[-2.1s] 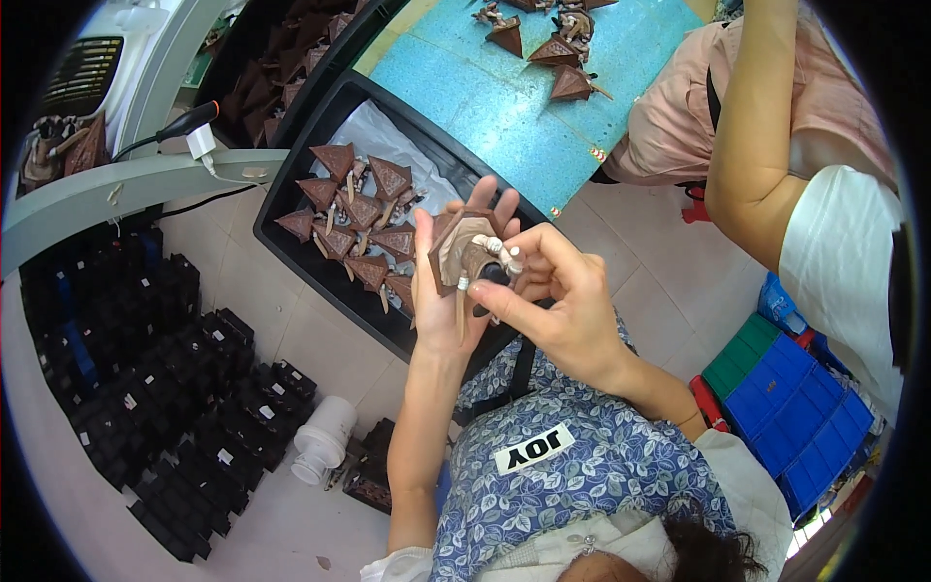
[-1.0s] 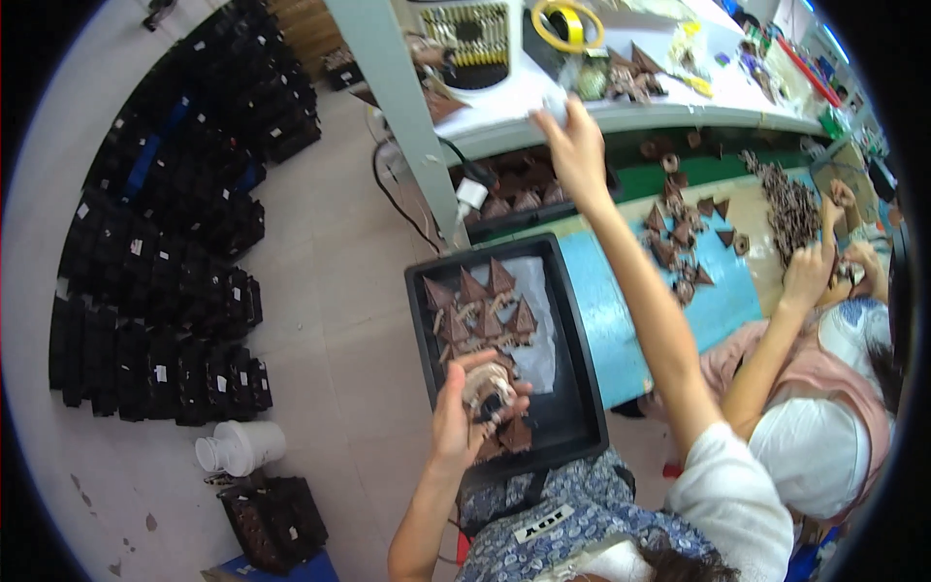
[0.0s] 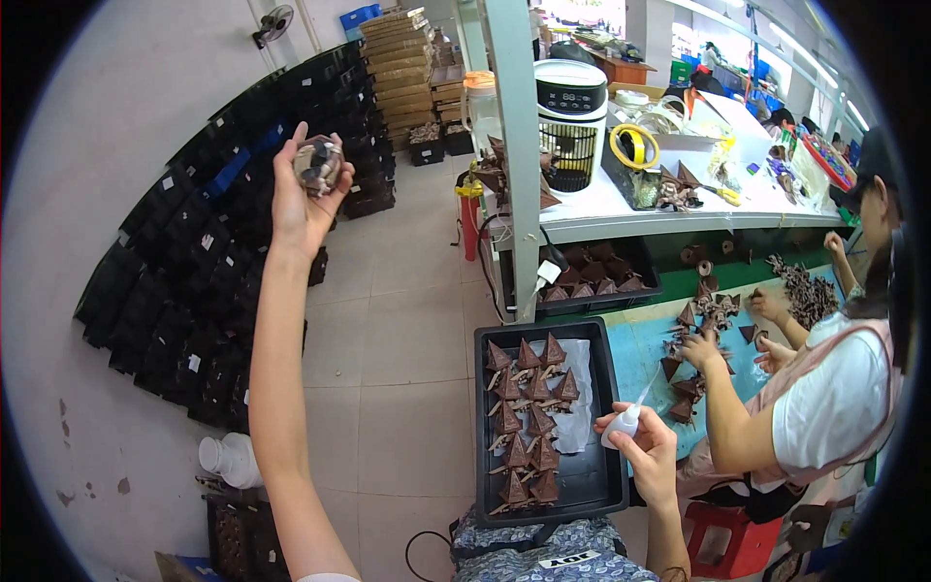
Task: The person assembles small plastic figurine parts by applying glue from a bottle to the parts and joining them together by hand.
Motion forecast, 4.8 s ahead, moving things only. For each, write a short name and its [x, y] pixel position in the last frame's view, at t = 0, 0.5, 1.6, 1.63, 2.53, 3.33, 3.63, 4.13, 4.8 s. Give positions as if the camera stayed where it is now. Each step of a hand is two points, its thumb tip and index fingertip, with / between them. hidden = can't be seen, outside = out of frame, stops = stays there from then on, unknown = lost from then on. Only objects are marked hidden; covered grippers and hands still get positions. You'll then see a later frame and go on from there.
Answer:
brown pyramid-headed figurine: [317, 163] [555, 426] [588, 489] [588, 489] [594, 474] [585, 440] [588, 428] [609, 428] [650, 440]
white glue bottle: [648, 353] [650, 463] [673, 497] [673, 497] [702, 477] [644, 209] [630, 201] [607, 189] [607, 189]
left hand: [293, 140]/[326, 129] [545, 382]/[585, 409] [597, 444]/[620, 479] [597, 444]/[620, 479] [592, 428]/[619, 455] [571, 413]/[597, 422] [580, 417]/[594, 405] [586, 415]/[601, 412] [642, 432]/[658, 415]

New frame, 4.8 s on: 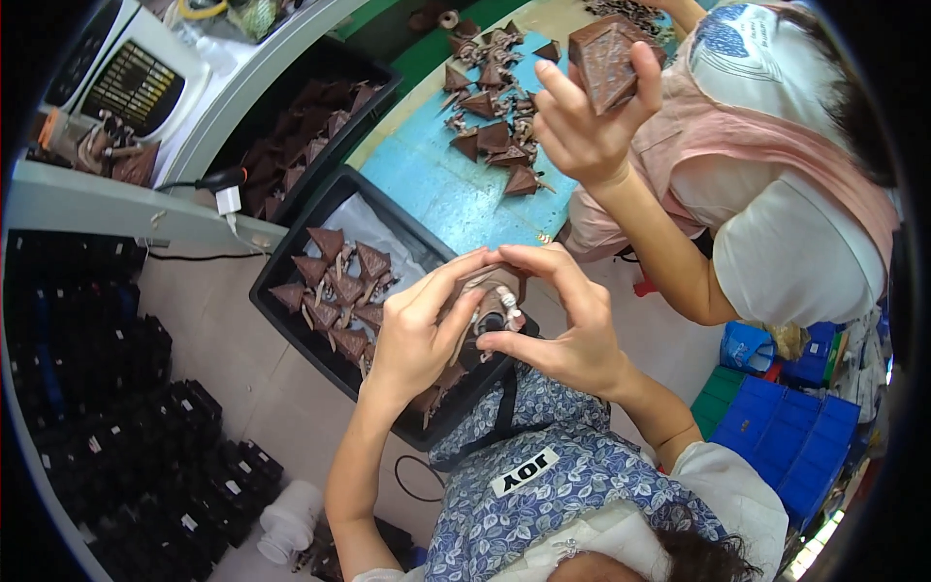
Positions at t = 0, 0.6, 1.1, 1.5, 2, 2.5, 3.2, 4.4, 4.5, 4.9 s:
brown pyramid-headed figurine: [492, 303] [481, 332] [479, 333] [498, 339] [510, 330] [540, 349] [502, 359] [487, 412] [486, 413] [457, 382]
left hand: [475, 292]/[480, 254] [466, 312]/[470, 286] [471, 315]/[474, 293] [486, 324]/[487, 307] [505, 321]/[501, 300] [531, 336]/[537, 320] [494, 335]/[500, 327] [472, 398]/[473, 379] [470, 397]/[471, 378] [440, 367]/[447, 349]
right hand: [487, 343]/[507, 249] [488, 320]/[463, 278] [482, 315]/[457, 285] [498, 319]/[481, 292] [504, 311]/[492, 298] [532, 333]/[525, 317] [497, 343]/[483, 325] [483, 387]/[461, 363] [480, 386]/[458, 361] [441, 351]/[408, 323]

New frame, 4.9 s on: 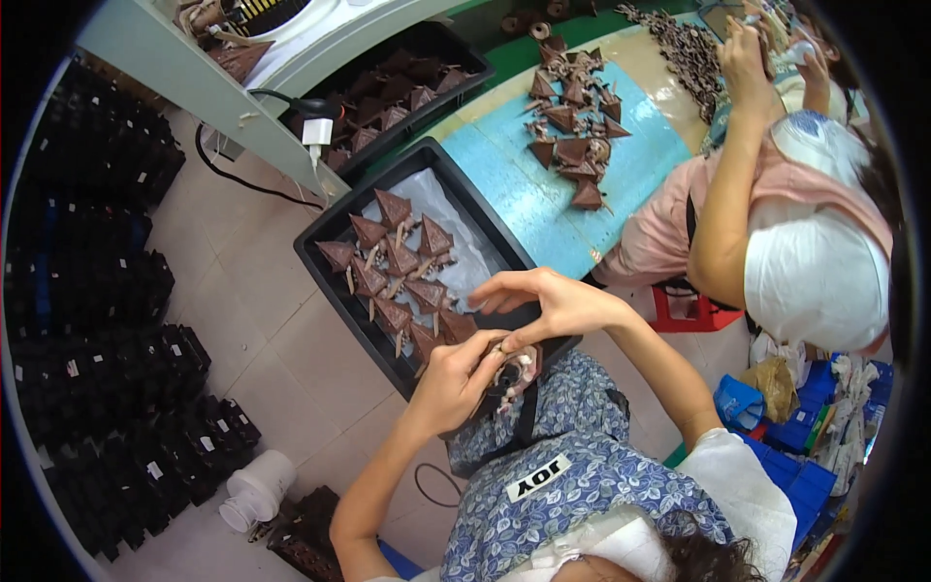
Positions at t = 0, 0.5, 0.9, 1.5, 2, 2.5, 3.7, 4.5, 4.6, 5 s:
brown pyramid-headed figurine: [511, 371] [495, 360] [516, 346] [522, 338] [508, 336] [517, 317] [499, 353] [489, 352] [489, 352] [484, 343]
brown pyramid-headed figurine: [451, 79] [451, 79] [437, 80] [435, 75] [489, 23] [652, 1] [440, 77] stops
left hand: [498, 354]/[505, 337] [480, 350]/[482, 335] [502, 338]/[500, 322] [506, 332]/[504, 318] [494, 322]/[495, 318] [510, 302]/[505, 300] [484, 345]/[483, 334] [476, 340]/[472, 340] [475, 341]/[471, 342] [470, 332]/[466, 335]
right hand: [504, 337]/[473, 304] [451, 79]/[452, 75] [440, 95]/[445, 81] [439, 95]/[451, 85] [492, 72]/[498, 60] [622, 55]/[629, 61] [448, 92]/[449, 87] [428, 94]/[410, 70] [427, 91]/[408, 69] [425, 74]/[403, 67]

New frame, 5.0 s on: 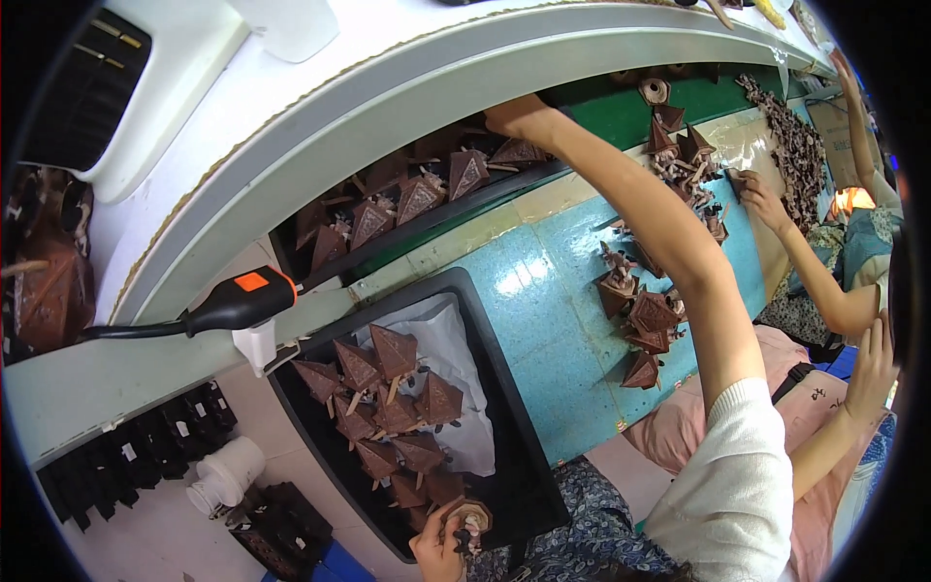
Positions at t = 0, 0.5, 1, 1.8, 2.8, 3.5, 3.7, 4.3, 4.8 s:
brown pyramid-headed figurine: [467, 525] [469, 518] [462, 520] [450, 525] [441, 524] [448, 520] [440, 522] [445, 519] [447, 519]
left hand: [455, 521]/[452, 499] [456, 514]/[456, 493] [449, 515]/[448, 495] [437, 515]/[439, 503] [433, 520]/[432, 500] [433, 515]/[431, 496] [429, 519]/[428, 500] [431, 517]/[430, 496] [437, 515]/[435, 496]
right hand: [490, 110]/[460, 90] [501, 110]/[491, 97] [448, 152]/[429, 138] [334, 191]/[324, 171] [277, 172]/[258, 137] [279, 162]/[268, 136] [296, 150]/[293, 131] [340, 140]/[342, 126] [372, 121]/[373, 100]

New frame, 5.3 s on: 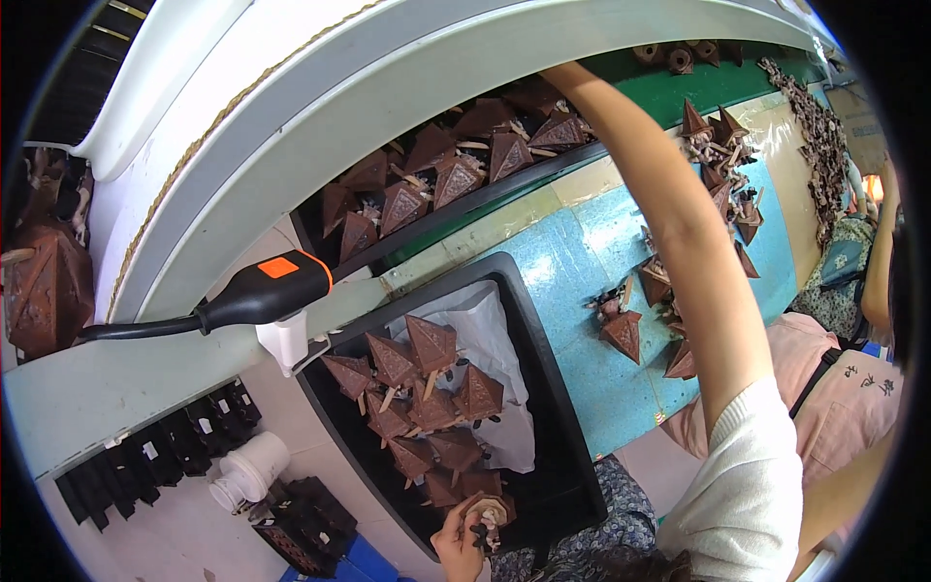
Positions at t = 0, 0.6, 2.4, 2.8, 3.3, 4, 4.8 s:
brown pyramid-headed figurine: [486, 519] [490, 534] outside outside outside outside outside
left hand: [475, 515]/[473, 493] [472, 523]/[473, 507] outside outside/[568, 578] outside outside/[589, 581] [503, 529]/[547, 521]
right hand: [467, 50]/[470, 32] [467, 53]/[480, 37] outside outside/[587, 581] outside outside outside

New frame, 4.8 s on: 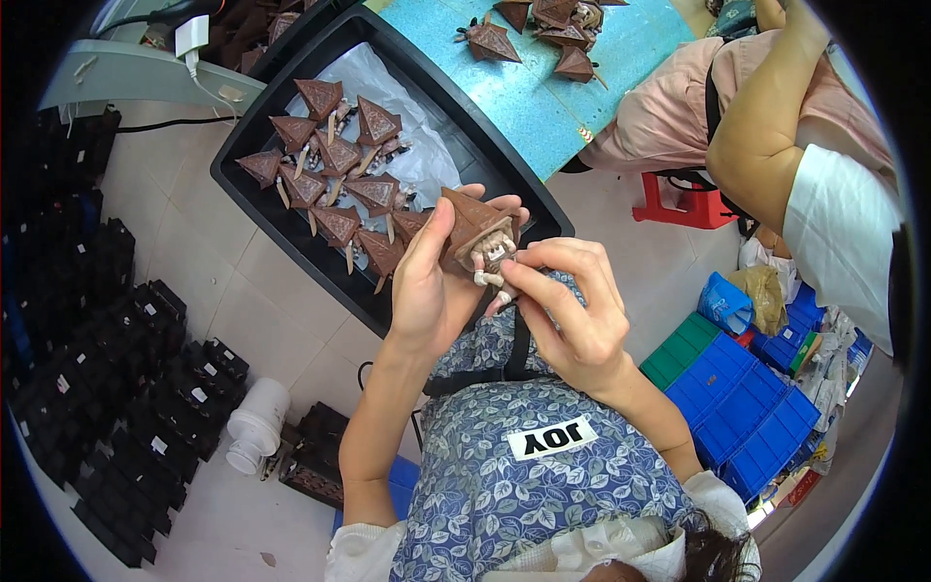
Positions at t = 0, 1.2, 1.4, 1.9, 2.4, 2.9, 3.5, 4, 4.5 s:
brown pyramid-headed figurine: [480, 237] [418, 159] stops
brown pyramid-headed figurine: [490, 42] [490, 42] [502, 26] [461, 155] [490, 219] [473, 219] [460, 204] [465, 194] [466, 189]
brown pyramid-headed figurine: [575, 64] [575, 64] [575, 64] [575, 64] [575, 64] [575, 64] [575, 64] [583, 66] [533, 143]
left hand: [431, 200]/[481, 186] [416, 195]/[417, 192] [395, 177]/[413, 186] [402, 165]/[460, 123] [414, 187]/[470, 165] [432, 192]/[449, 185] [448, 223]/[445, 190] [454, 226]/[460, 187] [517, 166]/[496, 125]
right hand: [526, 290]/[518, 258] [496, 62]/[527, 34] [477, 56]/[500, 31] [521, 215]/[525, 188] [491, 274]/[510, 244] [503, 252]/[507, 222] [482, 231]/[487, 227] [565, 74]/[604, 75] [549, 184]/[577, 129]

